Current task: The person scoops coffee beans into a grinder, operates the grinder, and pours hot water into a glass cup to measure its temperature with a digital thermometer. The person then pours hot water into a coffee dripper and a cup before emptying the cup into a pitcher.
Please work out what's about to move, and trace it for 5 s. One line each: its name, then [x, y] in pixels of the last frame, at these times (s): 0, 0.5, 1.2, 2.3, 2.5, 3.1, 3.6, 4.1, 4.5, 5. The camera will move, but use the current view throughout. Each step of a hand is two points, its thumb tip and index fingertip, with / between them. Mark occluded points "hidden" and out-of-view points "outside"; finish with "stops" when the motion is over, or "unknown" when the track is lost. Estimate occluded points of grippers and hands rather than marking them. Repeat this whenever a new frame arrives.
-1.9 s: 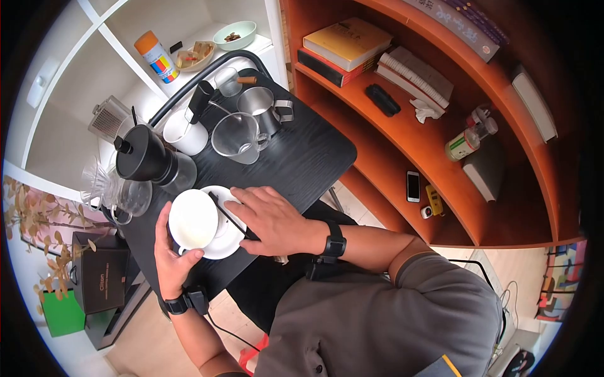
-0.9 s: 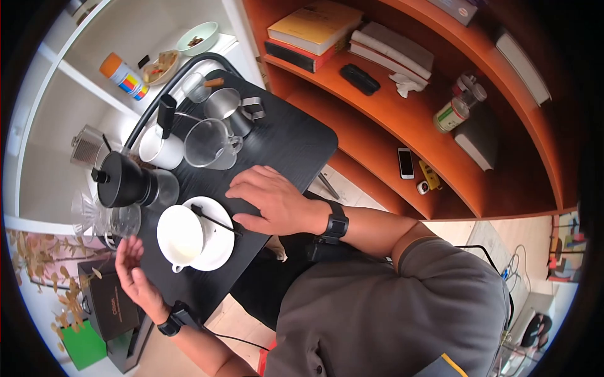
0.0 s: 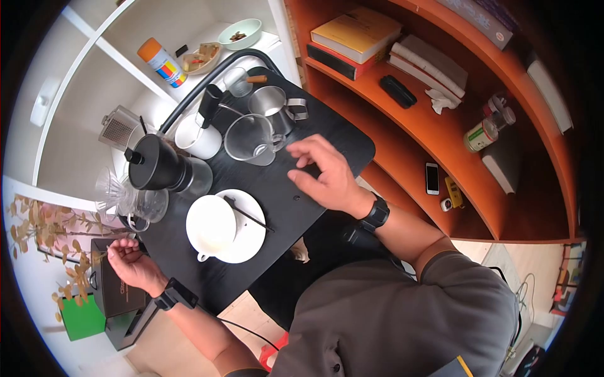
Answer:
stainless steel pitcher: [271, 107] [271, 107] [271, 107] [243, 99] [243, 98] [242, 97] [243, 99] [237, 107] stops
clear glass mug: [251, 139] [247, 144] [243, 154] [243, 154] [243, 154] [243, 154] [243, 154] [243, 154] [238, 156] [233, 159]
left hand: [109, 252]/[119, 242] [135, 233]/[141, 230] [148, 223]/[155, 222] [166, 219]/[172, 218] [167, 218]/[174, 217] [171, 212]/[176, 212] [169, 211]/[174, 211] [170, 206]/[176, 206] stops
right hand: [294, 175]/[293, 151] [265, 161]/[270, 164] [295, 103]/[303, 90] [276, 92]/[278, 96] [282, 93]/[282, 93] [261, 109]/[269, 99] [276, 102]/[277, 89] [280, 166]/[281, 137] [261, 152]/[262, 148] [271, 107]/[277, 92]

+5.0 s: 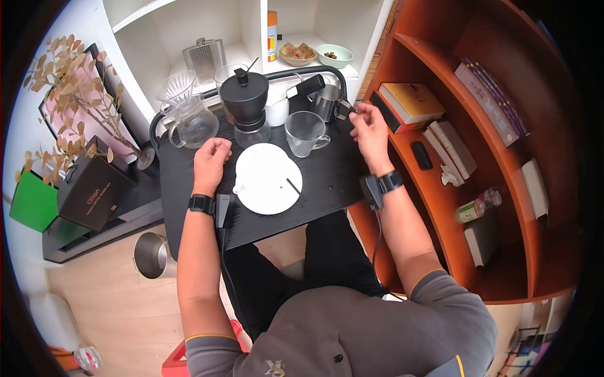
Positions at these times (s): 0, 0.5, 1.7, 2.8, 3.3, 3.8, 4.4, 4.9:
white ceramic cup: [261, 171] [261, 171] [261, 171] [267, 175] [268, 172] [271, 173] [275, 174] [279, 174]
stainless steel pitcher: [327, 103] [320, 102] [345, 124] stops
left hand: [227, 142]/[229, 145] [226, 141]/[228, 144] [224, 141]/[228, 143] [258, 206]/[262, 201] [243, 199]/[246, 196] [199, 138]/[207, 145] [204, 143]/[210, 147] [206, 144]/[211, 146]
right hand: [352, 115]/[357, 108] [341, 110]/[346, 116] [367, 153]/[373, 144] [269, 228]/[268, 205] [277, 208]/[278, 203] [288, 195]/[290, 197] [295, 190]/[298, 196] [312, 182]/[309, 192]

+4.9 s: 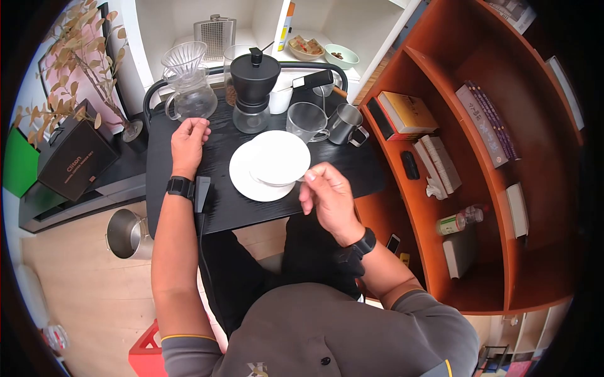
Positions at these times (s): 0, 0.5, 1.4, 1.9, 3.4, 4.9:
white ceramic cup: [279, 158] [372, 116] [380, 110] [376, 100] [259, 157] [261, 156]
right hand: [312, 171]/[307, 181] [402, 127]/[398, 137] [399, 113]/[401, 127] [388, 109]/[395, 116] [294, 164]/[286, 177] [283, 179]/[279, 189]

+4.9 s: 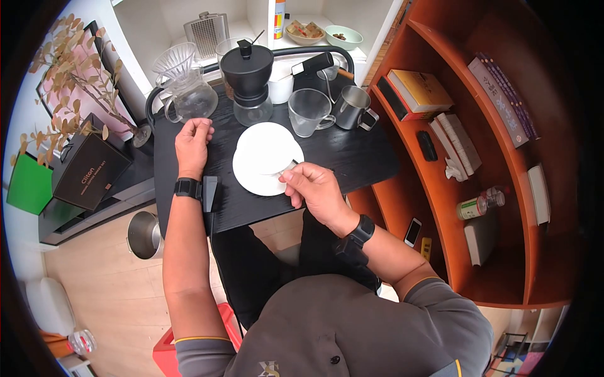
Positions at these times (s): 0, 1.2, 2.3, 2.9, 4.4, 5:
small black spoon: [294, 162] [299, 149] stops
right hand: [287, 173]/[285, 183] [313, 154]/[316, 150] unknown

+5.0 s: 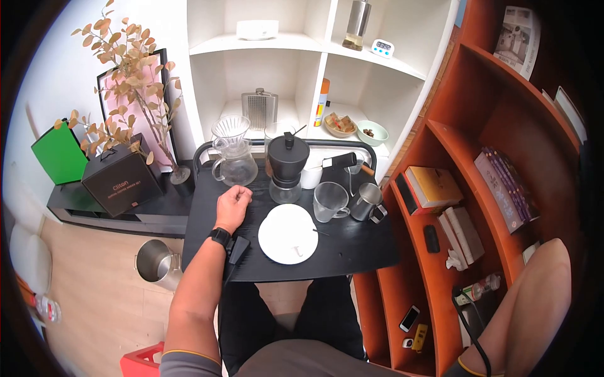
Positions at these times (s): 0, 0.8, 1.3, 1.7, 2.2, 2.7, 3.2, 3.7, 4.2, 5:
black manual coffee grinder: [287, 166] [287, 166] [287, 166] [287, 166] [287, 166] [287, 166] [287, 166] [287, 166] [288, 162] [274, 166]
left hand: [248, 193]/[249, 195] [248, 192]/[249, 195] [249, 191]/[249, 194] [249, 190]/[249, 195] [250, 191]/[249, 194] [250, 191]/[249, 194] [251, 192]/[250, 194] [252, 191]/[251, 192] [282, 183]/[269, 159] [279, 190]/[274, 172]

